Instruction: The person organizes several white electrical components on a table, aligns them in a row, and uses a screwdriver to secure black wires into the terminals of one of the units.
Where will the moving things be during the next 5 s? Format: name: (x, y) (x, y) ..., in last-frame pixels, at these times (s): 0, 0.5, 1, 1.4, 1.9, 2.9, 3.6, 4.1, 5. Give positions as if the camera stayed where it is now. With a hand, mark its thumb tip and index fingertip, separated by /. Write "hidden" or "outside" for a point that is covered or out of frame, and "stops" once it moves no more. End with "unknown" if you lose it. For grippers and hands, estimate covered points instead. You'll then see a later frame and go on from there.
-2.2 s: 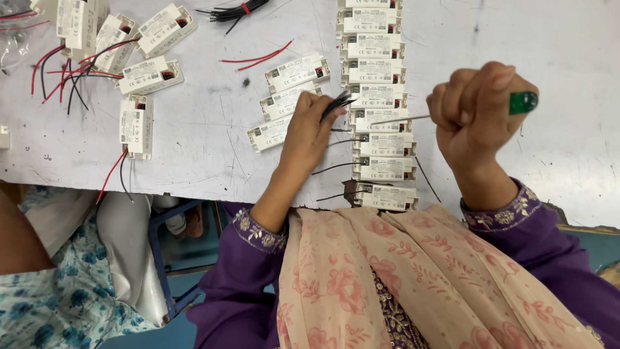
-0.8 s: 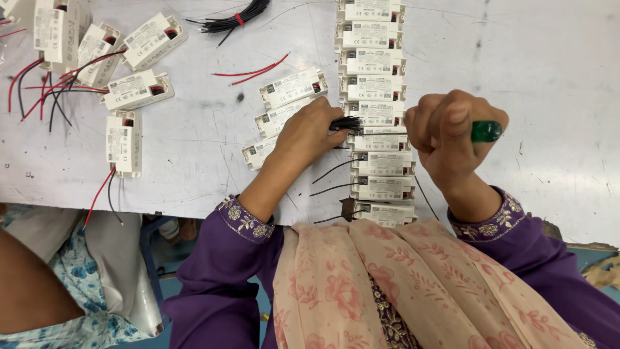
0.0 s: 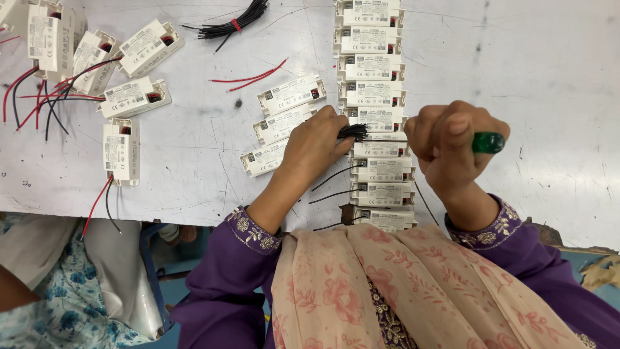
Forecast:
green-handled screwdriver: (486, 142) (547, 112) (519, 85) (504, 87) (493, 116) (544, 74) (504, 93) (486, 107) (481, 109)
bunch of short black wires: (351, 132) (338, 101) (341, 103) (342, 105) (344, 108) (341, 98) (343, 102) (347, 103) (351, 102)
left hand: (350, 142)/(344, 130) (345, 106)/(336, 113) (345, 114)/(335, 109) (345, 114)/(336, 111) (346, 117)/(336, 112) (347, 107)/(335, 104) (348, 110)/(336, 104) stops
right hand: (467, 120)/(443, 151) (530, 90)/(488, 126) (510, 63)/(474, 100) (490, 64)/(465, 102) (473, 88)/(456, 124) (536, 43)/(499, 87) (484, 66)/(463, 106) (461, 78)/(448, 118) (458, 81)/(439, 120)

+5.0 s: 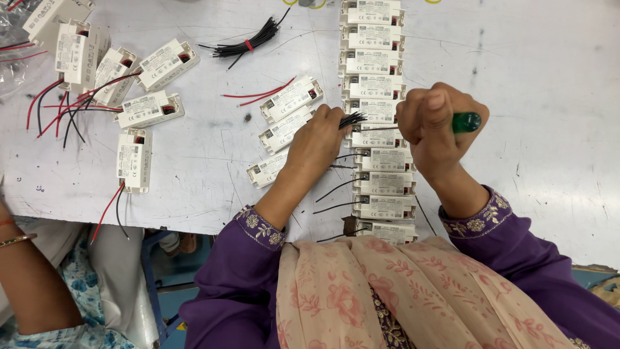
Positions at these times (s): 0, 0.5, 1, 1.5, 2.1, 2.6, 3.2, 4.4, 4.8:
green-handled screwdriver: (465, 122) (524, 129) (517, 117) (523, 79) (510, 80) (485, 79) (483, 73) (541, 26) (541, 29)
bunch of short black wires: (350, 119) (346, 117) (284, 57) (345, 90) (348, 90) (353, 90) (353, 87) (353, 60) (351, 61)
left hand: (349, 128)/(338, 122) (347, 122)/(337, 123) (297, 70)/(302, 73) (346, 101)/(337, 95) (347, 99)/(339, 92) (351, 100)/(343, 92) (352, 95)/(342, 90) (354, 74)/(343, 66) (351, 72)/(340, 69)
right hand: (443, 97)/(429, 132) (510, 106)/(479, 134) (503, 89)/(476, 123) (509, 49)/(480, 89) (492, 52)/(467, 91) (462, 44)/(446, 90) (462, 38)/(443, 84) outside/(497, 42) outside/(495, 44)

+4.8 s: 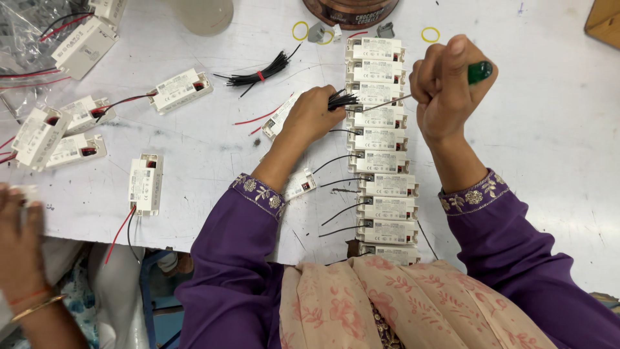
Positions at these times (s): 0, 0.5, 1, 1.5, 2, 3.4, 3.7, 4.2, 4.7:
green-handled screwdriver: (479, 72) (469, 73) (462, 74) (460, 75) (488, 46) (465, 25) (466, 25) (461, 20) outside
bunch of short black wires: (341, 100) (342, 98) (344, 98) (348, 100) (339, 85) (342, 75) (345, 75) (345, 75) (334, 28)
left hand: (341, 109)/(332, 107) (342, 109)/(334, 106) (344, 108)/(336, 103) (347, 108)/(339, 101) (343, 92)/(336, 101) (345, 83)/(336, 84) (347, 83)/(339, 83) (350, 83)/(341, 84) (336, 37)/(330, 39)
right hand: (462, 45)/(449, 83) (450, 44)/(436, 84) (440, 45)/(428, 84) (436, 45)/(426, 87) (469, 20)/(450, 66) outside/(433, 43) outside/(432, 45) outside/(426, 41) outside/(480, 2)

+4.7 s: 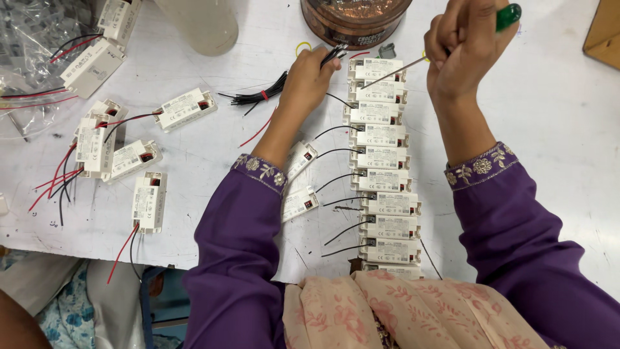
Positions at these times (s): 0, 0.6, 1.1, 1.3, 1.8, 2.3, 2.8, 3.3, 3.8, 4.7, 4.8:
green-handled screwdriver: (507, 16) (495, 16) (494, 12) (488, 15) (482, 13) (483, 10) outside outside outside outside outside
bunch of short black wires: (332, 54) (329, 43) (351, 74) (352, 74) (351, 75) (351, 73) (333, 44) (349, 58) (351, 57) (354, 62) (355, 64)
left hand: (334, 62)/(329, 64) (332, 41)/(328, 36) (352, 83)/(344, 77) (352, 83)/(344, 80) (351, 84)/(344, 81) (351, 83)/(343, 79) (343, 53)/(340, 55) (350, 65)/(340, 61) (352, 65)/(342, 63) (355, 71)/(346, 67) (356, 72)/(347, 68)
right hand: outside/(467, 36) outside/(461, 30) outside/(455, 31) outside/(450, 32) outside/(448, 32) outside/(446, 32) outside outside outside/(441, 13) outside/(433, 17) outside/(431, 16)

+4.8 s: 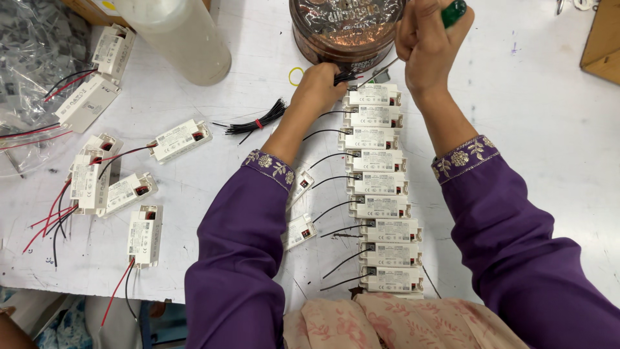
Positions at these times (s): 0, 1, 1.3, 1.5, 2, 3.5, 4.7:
green-handled screwdriver: (453, 13) (540, 120) (543, 173) (550, 187) (538, 200) (348, 173) (334, 192)
bunch of short black wires: (344, 77) (262, 131) (265, 148) (264, 170) (273, 182) (255, 216) (277, 216)
white LED driver: hidden (271, 142) (278, 157) (276, 179) (283, 178) (285, 196) (285, 196)
white LED driver: (300, 185) (300, 185) (300, 185) (286, 194) (290, 195) (294, 214) (294, 214)
white LED driver: (299, 231) (299, 231) (299, 231) (299, 231) (289, 222) (290, 239) (290, 239)
left hand: (345, 85)/(336, 81) (292, 148)/(260, 134) (283, 167)/(263, 142) (288, 203)/(258, 161) (289, 227)/(259, 165) (265, 215)/(260, 211) (276, 222)/(271, 220)
right hand: outside/(416, 34) (526, 98)/(498, 132) (528, 151)/(507, 183) (538, 164)/(519, 195) (524, 177)/(507, 210) (319, 165)/(337, 182) (303, 183)/(321, 202)

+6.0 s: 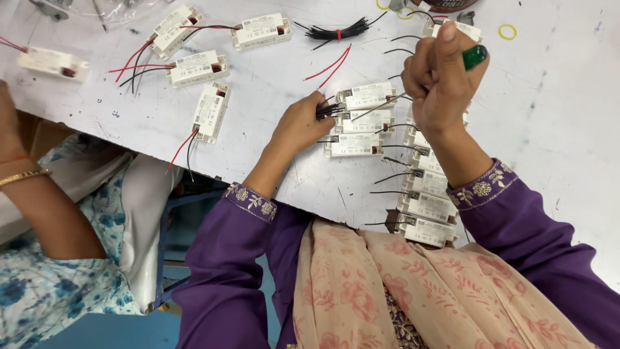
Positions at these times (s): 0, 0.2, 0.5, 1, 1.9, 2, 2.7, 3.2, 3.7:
green-handled screwdriver: (474, 56) (467, 56) (458, 64) (446, 68) (434, 76) (435, 76) (486, 54) (483, 43) (455, 37)
bunch of short black wires: (327, 111) (330, 113) (330, 113) (330, 113) (335, 115) (335, 115) (318, 94) (331, 87) (330, 86)
left hand: (330, 120)/(323, 112) (331, 120)/(325, 114) (332, 121)/(326, 114) (330, 122)/(326, 116) (333, 122)/(329, 116) (333, 122)/(329, 116) (325, 100)/(326, 104) (338, 95)/(328, 91) (334, 96)/(325, 94)
right hand: (455, 29)/(445, 80) (446, 30)/(440, 79) (436, 38)/(432, 80) (420, 43)/(418, 87) (405, 52)/(404, 93) (407, 51)/(405, 93) (463, 27)/(448, 73) (465, 11)/(450, 61) (430, 8)/(424, 56)

